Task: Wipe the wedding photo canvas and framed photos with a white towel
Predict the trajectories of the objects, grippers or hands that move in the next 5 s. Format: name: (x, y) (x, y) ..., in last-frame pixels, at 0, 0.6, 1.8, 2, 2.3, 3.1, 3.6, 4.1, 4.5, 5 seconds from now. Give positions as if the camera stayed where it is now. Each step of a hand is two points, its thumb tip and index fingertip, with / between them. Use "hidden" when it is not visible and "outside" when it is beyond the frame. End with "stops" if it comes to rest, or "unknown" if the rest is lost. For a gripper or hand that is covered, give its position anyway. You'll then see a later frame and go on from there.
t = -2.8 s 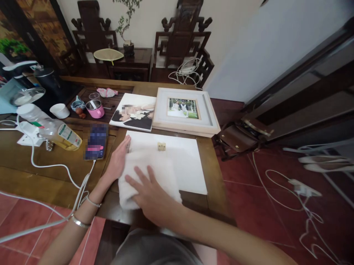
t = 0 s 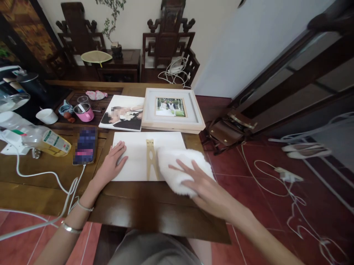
white towel: (184, 169) (188, 176) (180, 144) (181, 167) (180, 153) (173, 148) (159, 176) (148, 180) (153, 144) (150, 166)
right hand: (200, 192)/(178, 190) (201, 203)/(183, 204) (182, 161)/(167, 157) (187, 188)/(171, 188) (184, 174)/(171, 172) (171, 165)/(158, 158) (156, 200)/(142, 196) (136, 201)/(128, 200) (146, 161)/(137, 154) (153, 188)/(137, 183)

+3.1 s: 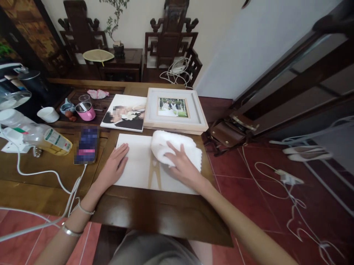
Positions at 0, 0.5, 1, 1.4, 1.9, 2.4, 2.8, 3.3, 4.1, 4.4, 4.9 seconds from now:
white towel: (175, 149) (161, 177) (150, 181) (155, 144) (151, 166) (137, 138) (182, 152) (182, 147) (185, 150) (184, 153) (183, 154)
right hand: (173, 166)/(160, 158) (158, 201)/(143, 197) (137, 202)/(129, 200) (148, 161)/(138, 154) (154, 189)/(139, 184) (131, 145)/(124, 146) (188, 173)/(176, 171) (183, 164)/(175, 163) (192, 167)/(177, 163) (190, 175)/(176, 172) (191, 170)/(180, 167)

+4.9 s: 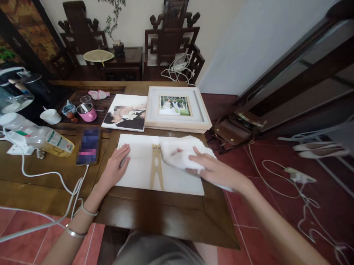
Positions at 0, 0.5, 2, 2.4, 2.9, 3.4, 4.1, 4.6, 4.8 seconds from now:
white towel: (185, 154) (194, 184) (165, 174) (165, 146) (155, 162) (147, 180) (146, 141) (190, 180) (188, 159)
left hand: (130, 158)/(133, 148) (129, 158)/(133, 149) (129, 158)/(133, 148) (128, 158)/(134, 149) (128, 158)/(134, 149) (118, 153)/(123, 141) (128, 158)/(133, 150) stops
right hand: (194, 170)/(183, 167) (217, 212)/(190, 204) (157, 197)/(144, 193) (159, 166)/(147, 159) (153, 183)/(140, 176) (138, 209)/(126, 202) (134, 142)/(133, 147) (203, 208)/(188, 208) (193, 177)/(186, 179)

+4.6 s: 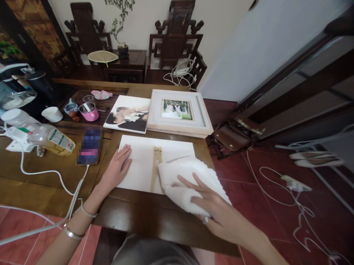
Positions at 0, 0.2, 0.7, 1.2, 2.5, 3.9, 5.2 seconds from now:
white towel: (191, 184) (189, 163) (194, 189) (186, 146) (168, 162) (164, 170) hidden
right hand: (203, 212)/(189, 213) (194, 181)/(187, 183) (210, 220)/(192, 219) (180, 155)/(175, 156) (170, 180)/(156, 175) (159, 192)/(146, 188) unknown

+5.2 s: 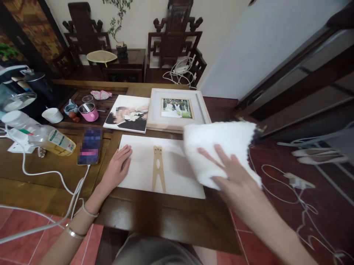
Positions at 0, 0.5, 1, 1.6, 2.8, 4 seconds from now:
white towel: hidden (186, 163) (186, 149) (195, 188) (162, 164) (161, 162)

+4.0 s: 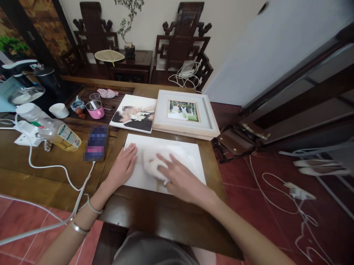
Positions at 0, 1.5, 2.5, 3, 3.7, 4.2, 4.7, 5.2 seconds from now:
white towel: (167, 163) (194, 152) (195, 178) (192, 150) (195, 156) (202, 196) (188, 148) (177, 179)
right hand: (166, 181)/(154, 176) (190, 168)/(175, 162) (193, 202)/(181, 200) (188, 168)/(180, 166) (194, 175)/(186, 176) (210, 227)/(193, 225) (176, 160)/(168, 156) (178, 206)/(166, 203)

